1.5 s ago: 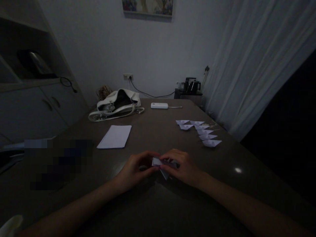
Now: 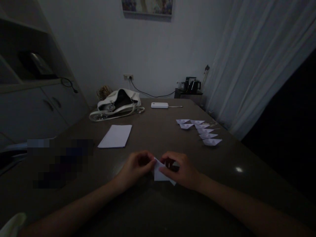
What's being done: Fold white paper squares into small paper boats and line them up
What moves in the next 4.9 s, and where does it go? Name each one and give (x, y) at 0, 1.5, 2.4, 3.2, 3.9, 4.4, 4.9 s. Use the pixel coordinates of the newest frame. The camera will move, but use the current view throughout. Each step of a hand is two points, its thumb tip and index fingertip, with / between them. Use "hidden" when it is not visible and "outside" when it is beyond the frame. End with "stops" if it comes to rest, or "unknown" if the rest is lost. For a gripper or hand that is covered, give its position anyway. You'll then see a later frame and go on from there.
folded white paper: (162, 172) (161, 160) (164, 158) (163, 159) (159, 161) (160, 158) (160, 159)
left hand: (158, 161)/(156, 163) (153, 158)/(155, 149) (161, 167)/(159, 168) (159, 164)/(157, 168) (153, 153)/(149, 161) (154, 153)/(150, 160) (154, 153)/(153, 155)
right hand: (161, 169)/(160, 165) (165, 156)/(164, 147) (169, 148)/(170, 146) (168, 149)/(171, 152) (165, 159)/(169, 166) stops

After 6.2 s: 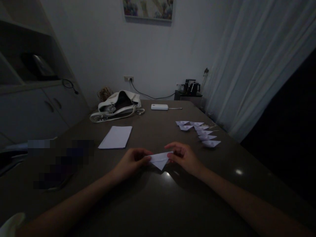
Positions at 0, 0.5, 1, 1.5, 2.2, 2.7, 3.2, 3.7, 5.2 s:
folded white paper: (160, 160) (158, 167) (152, 180) (152, 185) (155, 178) (155, 189) (154, 159) (163, 155) (163, 165)
left hand: (153, 158)/(154, 157) (158, 167)/(156, 170) (161, 168)/(158, 173) (162, 173)/(158, 177) (161, 164)/(159, 169) (161, 169)/(158, 174) (150, 148)/(146, 152) (154, 157)/(149, 162) (157, 167)/(160, 169)
right hand: (167, 155)/(165, 148) (164, 159)/(163, 156) (160, 168)/(159, 166) (160, 173)/(159, 170) (163, 162)/(163, 162) (159, 170)/(159, 166) (161, 160)/(164, 164) (169, 148)/(170, 150) (166, 152)/(169, 156)

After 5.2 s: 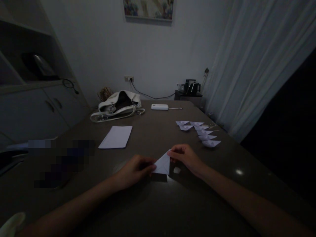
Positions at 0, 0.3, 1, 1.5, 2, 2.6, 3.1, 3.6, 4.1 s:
folded white paper: (163, 165) (157, 168) (159, 165) (163, 157) (161, 149) (161, 165) (161, 166) (160, 166) (159, 159)
left hand: (157, 167)/(160, 169) (154, 159)/(150, 166) (152, 156)/(145, 164) (154, 158)/(151, 165) (152, 157)/(151, 162) (160, 171)/(159, 165) (162, 173)/(159, 163) (157, 163)/(162, 154) (156, 157)/(158, 151)
right hand: (166, 152)/(169, 156) (166, 165)/(170, 168) (168, 161)/(174, 167) (170, 147)/(174, 153) (166, 151)/(165, 150) (159, 166)/(160, 161) (159, 167)/(159, 158) (162, 162)/(162, 154) (163, 158)/(160, 154)

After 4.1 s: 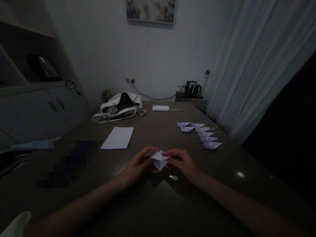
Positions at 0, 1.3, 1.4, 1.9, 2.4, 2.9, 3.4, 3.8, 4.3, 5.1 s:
folded white paper: (160, 160) (158, 159) (158, 159) (159, 163) (162, 171) (164, 174) (163, 171) (159, 168) (157, 161) (163, 173)
left hand: (157, 158)/(159, 152) (160, 164)/(157, 158) (161, 165)/(158, 159) (163, 169)/(160, 163) (165, 177)/(161, 166) (165, 182)/(161, 163) (164, 176)/(161, 161) (161, 161)/(155, 167) (157, 154)/(154, 161) (160, 180)/(160, 176)
right hand: (164, 159)/(161, 155) (162, 159)/(164, 164) (162, 159)/(164, 164) (162, 160)/(166, 168) (163, 159)/(166, 168) (158, 167)/(161, 169) (162, 158)/(169, 167) (161, 161)/(164, 169) (161, 162)/(163, 169) (167, 175)/(172, 171)

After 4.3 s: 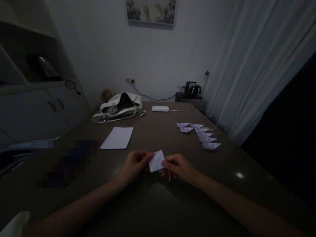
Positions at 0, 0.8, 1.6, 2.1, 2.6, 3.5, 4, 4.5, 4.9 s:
folded white paper: (157, 161) (162, 174) (161, 173) (161, 171) (161, 170) stops
left hand: (157, 154)/(154, 162) (159, 180)/(160, 176) (155, 175)/(154, 177) (155, 172)/(154, 174) (154, 168)/(150, 171) (155, 171)/(151, 171) (155, 168)/(151, 170) (159, 168)/(155, 166) (159, 166)/(157, 166)
right hand: (160, 162)/(162, 170) (167, 175)/(172, 171) (168, 176)/(167, 175) (170, 171)/(168, 171) (168, 167)/(168, 169) (167, 167)/(169, 169) (165, 165)/(168, 168) stops

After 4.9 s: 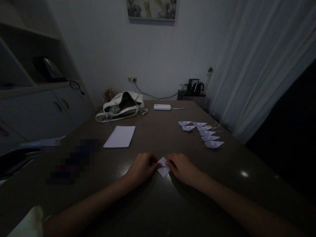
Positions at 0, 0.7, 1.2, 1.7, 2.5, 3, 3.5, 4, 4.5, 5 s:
folded white paper: (163, 167) (163, 166) (163, 167) (164, 166) (163, 165) (162, 159) stops
left hand: (161, 164)/(158, 164) (159, 164)/(160, 161) (163, 164)/(161, 162) (165, 164)/(161, 162) (157, 164)/(157, 161) (165, 156)/(163, 153) (167, 155)/(165, 149) (167, 154)/(166, 155) stops
right hand: (168, 162)/(168, 167) (168, 162)/(168, 166) (167, 162)/(167, 167) (166, 164)/(168, 163) (171, 167)/(169, 163) (169, 160)/(169, 161) (170, 157)/(169, 157) (170, 157)/(169, 156) (171, 155)/(170, 156) (170, 153)/(168, 153)

